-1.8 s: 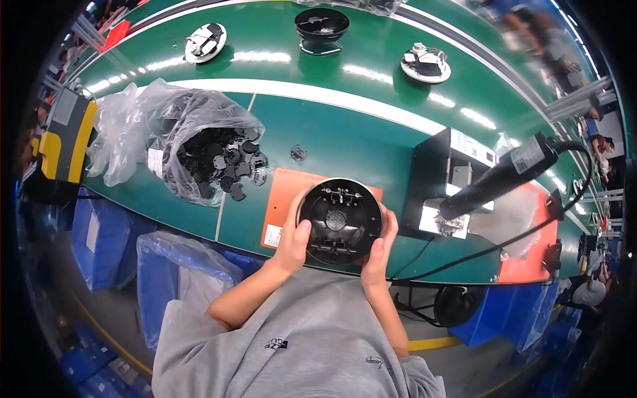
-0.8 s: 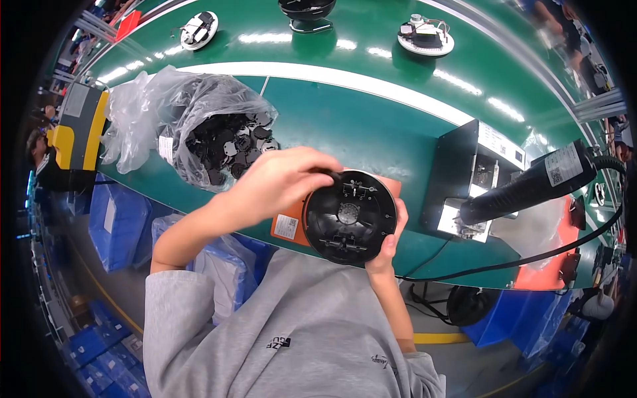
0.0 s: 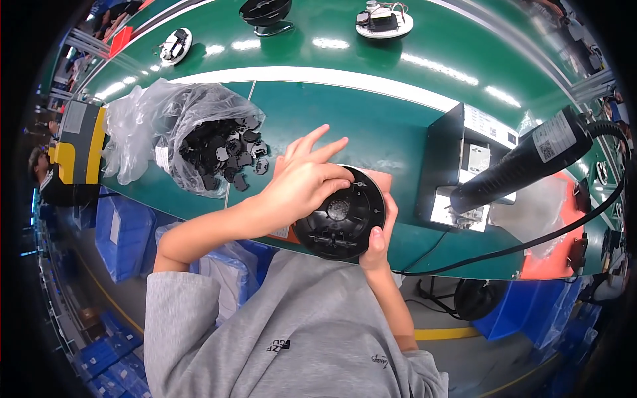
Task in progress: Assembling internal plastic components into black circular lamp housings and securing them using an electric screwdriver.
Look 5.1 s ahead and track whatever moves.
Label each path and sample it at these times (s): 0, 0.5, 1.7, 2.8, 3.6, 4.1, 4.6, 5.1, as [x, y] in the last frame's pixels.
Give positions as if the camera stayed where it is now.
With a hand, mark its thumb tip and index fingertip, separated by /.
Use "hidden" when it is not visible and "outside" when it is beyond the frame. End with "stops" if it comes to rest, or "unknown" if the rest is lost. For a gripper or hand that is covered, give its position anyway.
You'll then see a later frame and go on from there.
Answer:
black electric screwdriver: [524, 162] [524, 162] hidden hidden hidden [522, 158] [527, 256] [455, 278]
left hand: [343, 187]/[347, 180] [339, 194]/[344, 180] [262, 152]/[263, 142] [328, 248]/[331, 240] [331, 236]/[321, 227] [333, 239]/[326, 231] [331, 240]/[324, 233] [324, 236]/[317, 235]
right hand: [374, 228]/[383, 188] [373, 227]/[382, 190] [382, 225]/[388, 190] [380, 225]/[384, 188] [390, 238]/[399, 209] [560, 168]/[517, 119] [539, 307]/[548, 221] [486, 348]/[488, 217]

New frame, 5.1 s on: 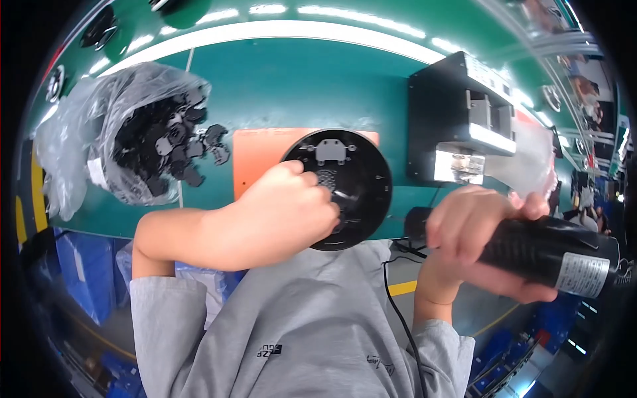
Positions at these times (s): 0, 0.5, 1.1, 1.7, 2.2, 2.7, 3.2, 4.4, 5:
black round lamp housing: [335, 189] [338, 187] [338, 186] [332, 186] [338, 187] [343, 180] [327, 184] [350, 165] [350, 164]
black electric screwdriver: [513, 249] [466, 231] [462, 222] [530, 200] [470, 275] [458, 262] [568, 173] [539, 235] [474, 224]
left hand: [313, 221]/[305, 222] [310, 224]/[302, 226] [306, 222]/[301, 222] [324, 220]/[308, 219] [314, 222]/[302, 220] [310, 216]/[308, 215] [323, 250]/[321, 215] [337, 221]/[342, 207] [339, 225]/[337, 215]
right hand: [544, 308]/[548, 183] [489, 308]/[442, 181] [498, 295]/[439, 176] [553, 242]/[547, 169] [499, 341]/[515, 213] [471, 321]/[435, 205] [611, 186]/[587, 115] [568, 281]/[570, 196] [546, 279]/[485, 138]

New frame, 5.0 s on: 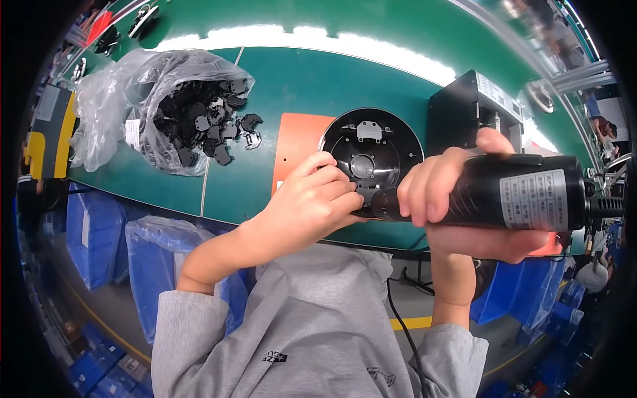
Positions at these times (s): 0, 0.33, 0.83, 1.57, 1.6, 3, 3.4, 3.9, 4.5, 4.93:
black electric screwdriver: [478, 194] [475, 190] [545, 212] [483, 163] [482, 162] [530, 147] [487, 99] [526, 136] [543, 222] [482, 83]
right hand: [556, 260]/[480, 112] [541, 258]/[444, 134] [576, 262]/[564, 180] [554, 236]/[460, 112] [552, 234]/[459, 112] [591, 220]/[533, 82] [564, 137]/[466, 43] [585, 180]/[522, 78] [576, 275]/[568, 186] [556, 110]/[454, 39]

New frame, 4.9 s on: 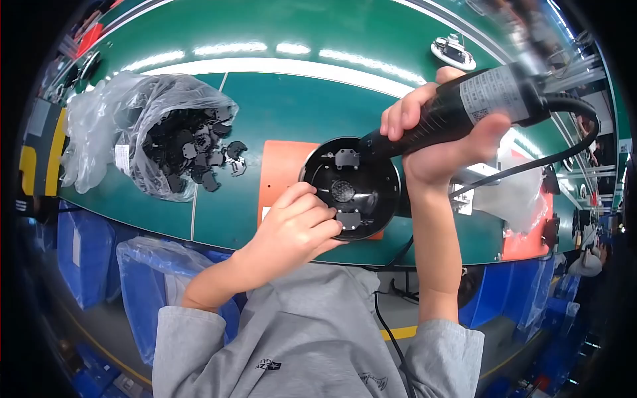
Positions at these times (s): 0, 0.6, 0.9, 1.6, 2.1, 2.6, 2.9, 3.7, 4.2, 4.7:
black round lamp housing: [349, 188] [352, 189] [344, 187] [352, 188] [351, 187] [342, 186] [345, 189] [351, 189] [352, 181] [332, 111]
black electric screwdriver: [453, 110] [474, 127] [526, 228] [438, 100] [422, 88] [520, 227] [526, 245] [437, 117] [421, 92] [562, 208]
left hand: [335, 240]/[335, 227] [338, 240]/[338, 226] [333, 240]/[335, 226] [335, 240]/[336, 227] [336, 241]/[338, 227] [333, 238]/[332, 226] [335, 239]/[334, 228] [336, 240]/[337, 227] [339, 236]/[340, 222] [341, 107]/[336, 94]
right hand: [526, 133]/[428, 66] [542, 163]/[465, 85] [561, 268]/[544, 194] [511, 115]/[408, 62] [477, 92]/[394, 60] [552, 274]/[539, 196] [551, 287]/[546, 208] [515, 139]/[409, 72] [459, 99]/[383, 68] [592, 225]/[580, 172]

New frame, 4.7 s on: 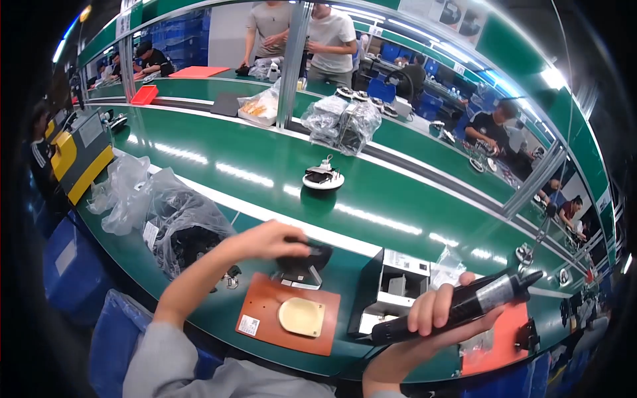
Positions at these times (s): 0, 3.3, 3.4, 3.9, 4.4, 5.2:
black round lamp housing: [304, 259] [301, 179] stops
black round lamp housing: [527, 336] [527, 336] [527, 336] [527, 336] [527, 336] [522, 323]
black electric screwdriver: [458, 306] [430, 260] [421, 259] [395, 237] [398, 198] [398, 198]
left hand: [306, 257]/[306, 247] [287, 310]/[296, 318] [297, 302]/[293, 293] [255, 303]/[252, 306] [218, 312]/[218, 321] [209, 306]/[208, 317]
right hand: [504, 307]/[466, 275] [439, 231]/[409, 219] [429, 234]/[394, 217] [381, 226]/[368, 230] [512, 340]/[525, 339] [512, 343]/[520, 336]

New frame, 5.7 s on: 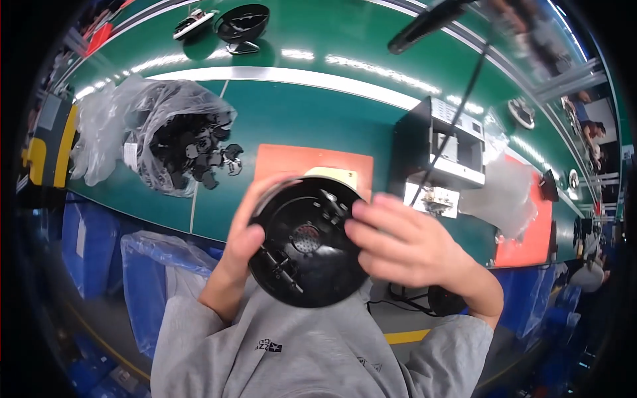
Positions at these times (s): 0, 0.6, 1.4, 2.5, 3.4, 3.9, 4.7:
black round lamp housing: [310, 241] [326, 191] [320, 205] [317, 201] [322, 202] [325, 202] [315, 201]
small black plastic plate: hidden hidden [225, 148] [317, 230] [310, 230] stops
small black plastic plate: hidden hidden hidden [230, 174] [230, 180] [198, 176] [312, 168]
left hand: [258, 227]/[292, 174] [292, 204]/[288, 162] [224, 153]/[222, 146] [291, 235]/[294, 225] [230, 180]/[234, 171] [200, 178]/[201, 161] [316, 175]/[319, 166]
right hand: [375, 254]/[376, 253] [368, 206]/[373, 175] [374, 223]/[367, 180] [355, 213]/[357, 181] [362, 210]/[362, 180] [364, 211]/[366, 181] [365, 225]/[361, 182]

